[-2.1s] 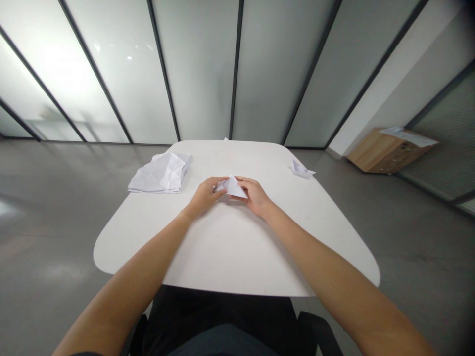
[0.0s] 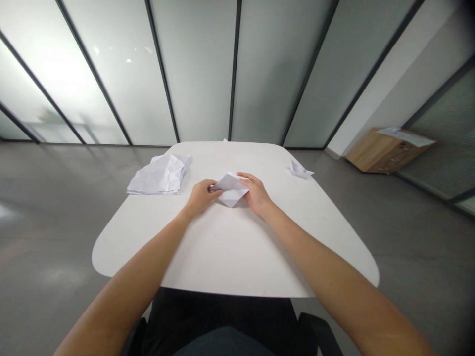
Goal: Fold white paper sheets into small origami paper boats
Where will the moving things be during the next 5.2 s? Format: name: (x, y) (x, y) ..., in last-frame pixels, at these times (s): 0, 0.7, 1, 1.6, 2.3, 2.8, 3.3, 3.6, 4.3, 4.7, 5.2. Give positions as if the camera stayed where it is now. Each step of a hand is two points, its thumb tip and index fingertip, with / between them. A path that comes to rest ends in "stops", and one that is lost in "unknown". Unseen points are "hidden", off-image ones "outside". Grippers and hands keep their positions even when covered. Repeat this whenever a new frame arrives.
white origami paper sheet: (231, 189) (228, 186) (228, 183) (229, 180) (221, 185) (226, 185) (233, 192) (236, 190) (233, 195) (233, 190) (226, 195)
left hand: (220, 192)/(219, 186) (218, 184)/(218, 179) (221, 187)/(219, 178) (221, 184)/(218, 175) (219, 190)/(213, 175) (215, 189)/(220, 174) (216, 196)/(232, 179) (223, 201)/(235, 182) (227, 199)/(230, 192) (225, 193)/(224, 191) (229, 192)/(226, 187)
right hand: (239, 181)/(236, 174) (234, 188)/(232, 185) (236, 185)/(238, 190) (234, 183)/(237, 181) (229, 181)/(225, 191) (233, 178)/(230, 181) (236, 176)/(229, 181) (238, 180)/(233, 178) (237, 178)/(232, 182) (237, 182)/(233, 181) (229, 190)/(228, 188)

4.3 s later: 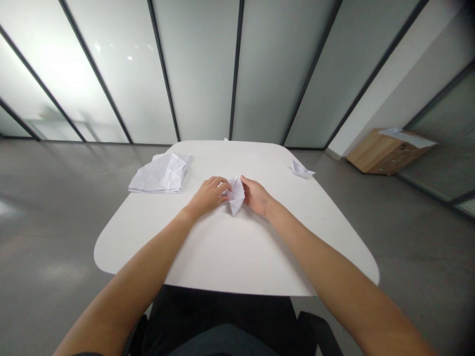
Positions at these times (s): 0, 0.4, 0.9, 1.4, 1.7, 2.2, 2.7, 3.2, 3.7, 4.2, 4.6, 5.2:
white origami paper sheet: (235, 194) (235, 189) (228, 194) (228, 191) (230, 185) (229, 197) (233, 200) (234, 201) (225, 188) (231, 184) stops
left hand: (229, 198)/(232, 191) (227, 192)/(225, 190) (231, 191)/(228, 186) (226, 185)/(226, 185) (225, 182)/(229, 183) (232, 186)/(236, 188) (236, 192)/(235, 191) (232, 185)/(236, 191) (224, 176)/(224, 173) (229, 181)/(225, 178) (231, 181)/(224, 173) (229, 179)/(219, 171)
right hand: (239, 177)/(234, 181) (239, 181)/(235, 180) (231, 189)/(230, 187) (234, 184)/(236, 186) (240, 180)/(238, 181) (231, 189)/(232, 190) (237, 181)/(237, 185) (231, 182)/(239, 190) (231, 183)/(233, 185) (233, 180)/(237, 183) (230, 181)/(234, 182) (232, 178)/(237, 178)

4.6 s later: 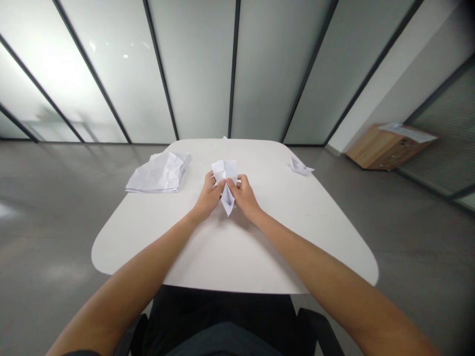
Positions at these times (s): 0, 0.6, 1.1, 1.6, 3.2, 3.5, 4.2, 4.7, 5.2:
white origami paper sheet: (226, 184) (227, 184) (226, 178) (227, 175) (164, 164) (164, 169) (168, 160) (231, 204) (204, 170)
left hand: (228, 179)/(221, 172) (225, 178)/(216, 170) (210, 173)/(202, 159) (195, 171)/(198, 169) (157, 171)/(145, 161) (159, 178)/(154, 166) (158, 167)/(169, 146) (220, 212)/(247, 223) (178, 171)/(180, 153)
right hand: (226, 179)/(232, 181) (229, 176)/(234, 176) (248, 169)/(249, 174) (262, 168)/(262, 174) (272, 174)/(269, 173) (271, 175)/(268, 174) (270, 176)/(266, 175) (251, 178)/(247, 170) (250, 174)/(250, 173)

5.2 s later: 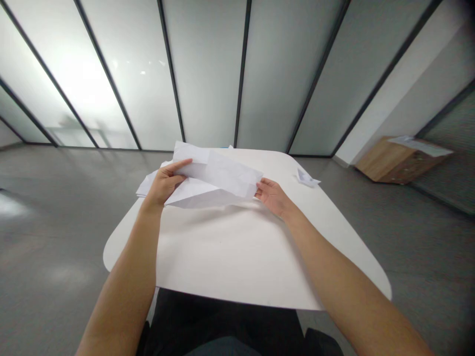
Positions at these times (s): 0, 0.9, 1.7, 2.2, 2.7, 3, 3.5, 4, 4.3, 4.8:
white origami paper sheet: (213, 179) (220, 180) (172, 175) (171, 176) stops
white origami paper boat: (307, 179) (307, 179) (307, 179) (307, 179) (307, 179) (307, 179) (305, 180) (264, 186) (232, 193) (231, 199)
left hand: (189, 179)/(191, 162) (193, 183)/(192, 165) (168, 176)/(158, 165) unknown
right hand: (257, 184)/(256, 183) (255, 182)/(257, 185) (255, 185)/(255, 186) (254, 187)/(254, 187) (255, 187)/(255, 187) (285, 182)/(284, 178) (311, 190)/(313, 180) (279, 187)/(276, 185) (246, 192)/(243, 193) (238, 197)/(236, 190)

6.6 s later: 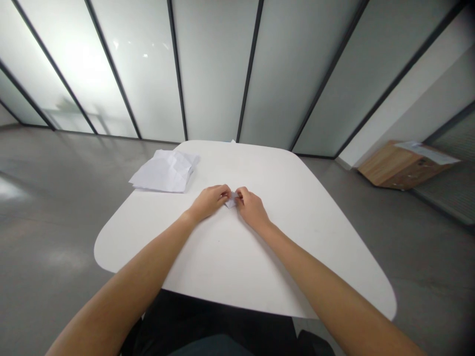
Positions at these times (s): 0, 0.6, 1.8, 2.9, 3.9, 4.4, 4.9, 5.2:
white origami paper boat: (232, 200) (241, 191) (239, 194) (243, 195) stops
left hand: (228, 198)/(231, 197) (238, 191)/(236, 185) (234, 195)/(240, 186) (235, 197)/(245, 183) (240, 192)/(238, 194) (239, 198)/(237, 188) (240, 202)/(241, 192) (241, 205)/(240, 194)
right hand: (239, 199)/(235, 195) (244, 193)/(247, 186) (240, 193)/(241, 187) (243, 189)/(245, 182) (243, 199)/(244, 187) (247, 196)/(244, 189) (248, 194)/(246, 195) (251, 191)/(251, 194)

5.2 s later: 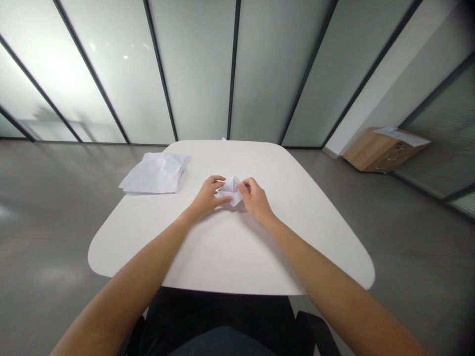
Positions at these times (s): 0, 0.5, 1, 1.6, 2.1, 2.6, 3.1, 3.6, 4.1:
white origami paper boat: (232, 191) (233, 191) (235, 185) (233, 189) (240, 192) (238, 189) (240, 191) (239, 194) (227, 182)
left hand: (232, 199)/(230, 188) (228, 188)/(228, 188) (234, 192)/(230, 177) (220, 191)/(229, 179) (232, 193)/(238, 184) (232, 196)/(234, 177) (229, 190)/(231, 193) (230, 194)/(229, 189) (220, 181)/(217, 183)
right hand: (240, 184)/(240, 188) (240, 183)/(244, 188) (243, 179)/(244, 187) (239, 180)/(231, 191) (246, 177)/(236, 185) (244, 178)/(240, 178) (249, 175)/(246, 181) (247, 183)/(248, 177) (234, 195)/(233, 192)

